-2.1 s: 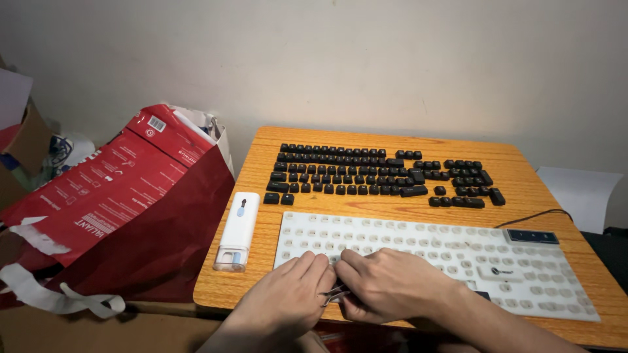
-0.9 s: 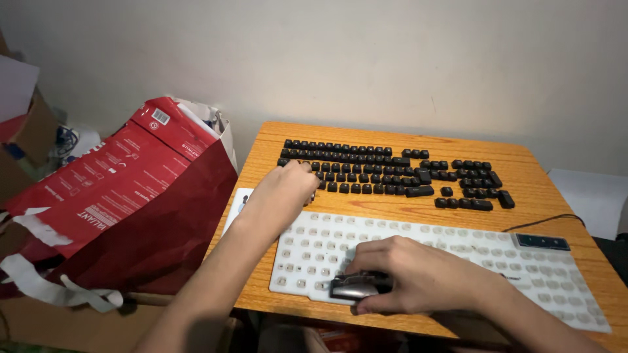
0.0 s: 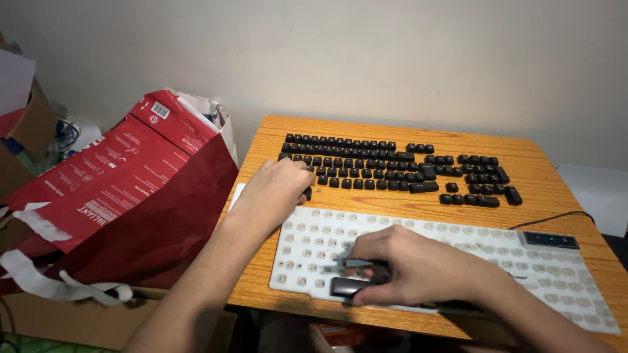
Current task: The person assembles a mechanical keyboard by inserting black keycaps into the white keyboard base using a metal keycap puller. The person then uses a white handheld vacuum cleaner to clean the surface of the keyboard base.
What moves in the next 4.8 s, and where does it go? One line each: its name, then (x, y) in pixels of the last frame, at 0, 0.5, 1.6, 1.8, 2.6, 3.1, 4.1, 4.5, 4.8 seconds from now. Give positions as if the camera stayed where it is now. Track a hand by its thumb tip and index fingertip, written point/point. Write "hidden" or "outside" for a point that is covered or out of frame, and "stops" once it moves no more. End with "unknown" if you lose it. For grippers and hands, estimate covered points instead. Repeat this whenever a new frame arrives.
metal keycap puller with black handle: (375, 267) (417, 292) (424, 213) (417, 172) (379, 190) (377, 190) (494, 245) (474, 252) (472, 275)
long black spacebar keycap: (366, 289) (398, 296) (391, 219) (370, 175) (345, 191) (348, 188) (356, 188) stops
left hand: (303, 195)/(304, 189) (363, 298)/(361, 287) (355, 229)/(367, 208) (348, 191)/(346, 172) (320, 198)/(320, 196) (309, 189)/(317, 191) (436, 307)/(432, 285) (438, 305)/(426, 282) (435, 309)/(428, 291)
right hand: (360, 309)/(356, 276) (415, 317)/(412, 282) (404, 223)/(403, 231) (384, 183)/(382, 171) (363, 204)/(368, 190) (363, 203)/(363, 184) (491, 214)/(475, 244) (455, 264)/(455, 256) (454, 295)/(453, 290)

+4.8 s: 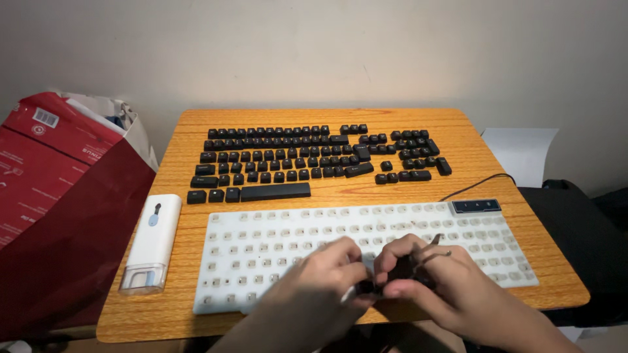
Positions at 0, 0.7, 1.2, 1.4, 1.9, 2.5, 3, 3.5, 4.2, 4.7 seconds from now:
metal keycap puller with black handle: (402, 267) (403, 265) (409, 242) (410, 228) (409, 202) (407, 198) (399, 178) (393, 170) (398, 166) (399, 168)
small black keycap: (365, 286) (368, 287) (373, 283) (362, 263) (356, 228) (359, 229) (368, 199) (359, 182) (363, 169) (362, 179)
left hand: (372, 307)/(364, 289) (370, 311)/(361, 284) (364, 286)/(356, 267) (366, 279)/(364, 254) (355, 229)/(362, 217) (349, 229)/(364, 220) (375, 217)/(380, 180) (360, 196)/(375, 172) (373, 177)/(370, 161) (359, 165)/(364, 169)
right hand: (386, 292)/(386, 286) (390, 283)/(383, 269) (404, 251)/(397, 240) (410, 230)/(399, 223) (411, 196)/(399, 196) (411, 193)/(398, 192) (409, 168)/(393, 174) (404, 155)/(388, 163) (414, 149)/(399, 158) (414, 148)/(393, 165)

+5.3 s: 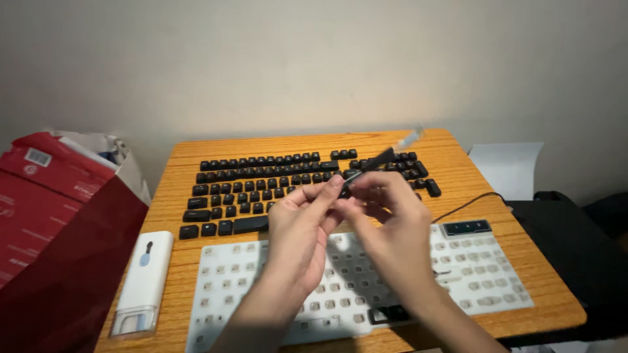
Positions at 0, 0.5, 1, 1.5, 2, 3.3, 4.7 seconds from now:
metal keycap puller with black handle: (379, 160) (363, 145) (312, 135) (307, 141) (311, 145) (414, 271) (416, 260)
small black keycap: (344, 191) (341, 186) (321, 218) (312, 216) stops
small black keycap: (379, 316) (379, 316) (379, 316) (379, 316) (379, 316) (379, 316) (375, 299)
left hand: (331, 182)/(333, 188) (323, 179)/(324, 181) (275, 170)/(279, 174) (273, 173)/(277, 176) (276, 178)/(279, 179) (383, 322)/(376, 307) (383, 316)/(373, 287)
right hand: (342, 204)/(356, 185) (339, 197)/(344, 174) (310, 234)/(320, 218) (307, 230)/(314, 218) (308, 232)/(309, 212) (406, 294)/(399, 275) (415, 265)/(402, 257)

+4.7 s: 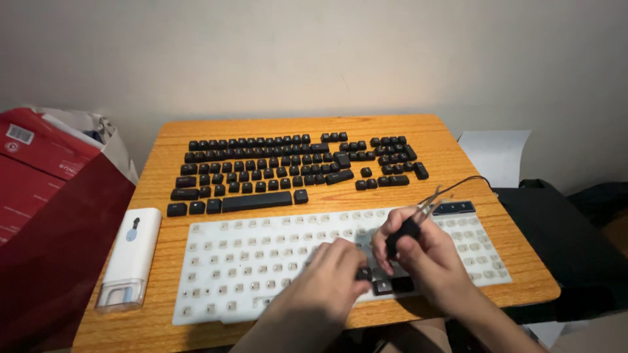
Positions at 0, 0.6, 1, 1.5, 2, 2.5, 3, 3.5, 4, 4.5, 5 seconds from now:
metal keycap puller with black handle: (403, 236) (404, 176) (389, 177) (362, 163) (335, 179) (333, 183) (400, 229) (434, 271) (432, 273) (434, 274) (431, 241)
small black keycap: (363, 274) (349, 204) (352, 202) (330, 169) (319, 192) stops
small black keycap: (383, 286) (383, 286) (383, 286) (383, 286) (383, 286) (383, 286) (383, 286) (383, 286) (383, 286) (389, 284) (386, 271)
small black keycap: (402, 284) (402, 284) (402, 284) (402, 284) (402, 284) (402, 284) (402, 284) (402, 284) (402, 284) (410, 281) (410, 252)
left hand: (370, 289)/(361, 262) (345, 208)/(353, 191) (338, 199)/(353, 195) (322, 165)/(333, 161) (295, 166)/(296, 157) (289, 170)/(295, 162) (387, 293)/(373, 272) (373, 289)/(377, 276) (390, 295)/(383, 281) (393, 302)/(389, 281) (392, 283)/(392, 269)
right hand: (402, 240)/(390, 233) (405, 171)/(395, 169) (389, 169)/(383, 171) (338, 179)/(333, 158) (328, 198)/(331, 186) (322, 198)/(329, 189) (387, 250)/(379, 243) (418, 302)/(405, 268) (415, 298)/(405, 274) (414, 300)/(404, 275) (418, 267)/(407, 247)

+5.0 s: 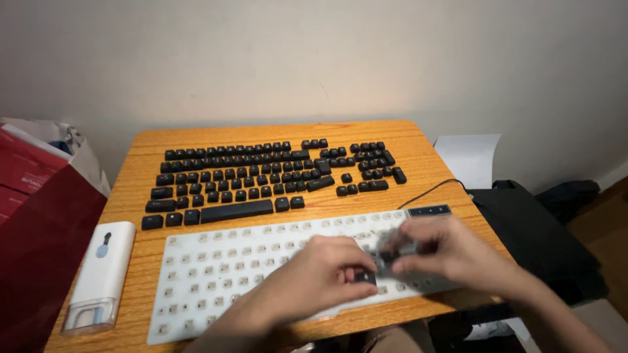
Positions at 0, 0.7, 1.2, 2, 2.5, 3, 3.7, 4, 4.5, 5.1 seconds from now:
metal keycap puller with black handle: (407, 247) (345, 185) (344, 186) (339, 172) (181, 208) (152, 259) (149, 286) (143, 285) (133, 289) (133, 289)
white handheld keyboard cleaning brush: (100, 276) (100, 276) (100, 276) (100, 276) (100, 276) (122, 260) (122, 278) (110, 274) (160, 192) (312, 143)
small black keycap: (365, 278) (318, 198) (316, 199) hidden hidden (311, 202) stops
small black keycap: (388, 259) (330, 194) (328, 196) hidden hidden (326, 200) stops
left hand: (371, 291)/(371, 276) (312, 205)/(309, 201) (314, 207)/(311, 197) (319, 177)/(318, 167) (169, 214)/(171, 196) (115, 262)/(97, 242) (123, 288)/(83, 274) (113, 286)/(72, 271) (143, 194)/(140, 163) (316, 123)/(296, 84)
right hand: (396, 273)/(384, 254) (340, 204)/(342, 194) (337, 205)/(334, 192) (339, 158)/(321, 153) (181, 197)/(185, 185) (139, 250)/(136, 205) (151, 269)/(153, 264) (137, 265)/(140, 261) (154, 199)/(129, 160) (316, 142)/(302, 124)

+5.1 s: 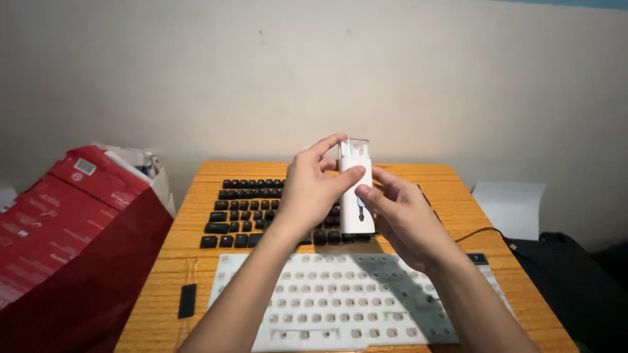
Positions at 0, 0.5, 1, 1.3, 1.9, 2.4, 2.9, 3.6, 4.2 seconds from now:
white handheld keyboard cleaning brush: (356, 186) (365, 185) (371, 185) (412, 215) (478, 244) (350, 243) (243, 248) (226, 258) (226, 289)
left hand: (361, 170)/(346, 135) (365, 165)/(351, 132) (371, 174)/(363, 153) (397, 203)/(397, 201) (393, 260)/(395, 247) (252, 285)/(255, 264) (203, 265)/(218, 248) (167, 259)/(213, 228) (183, 264)/(239, 238)
right hand: (361, 187)/(348, 169) (361, 195)/(361, 160) (367, 196)/(363, 167) (401, 216)/(401, 197) (457, 237)/(464, 236) (342, 243)/(343, 237) (242, 250)/(245, 246) (232, 267)/(239, 244) (231, 294)/(228, 256)

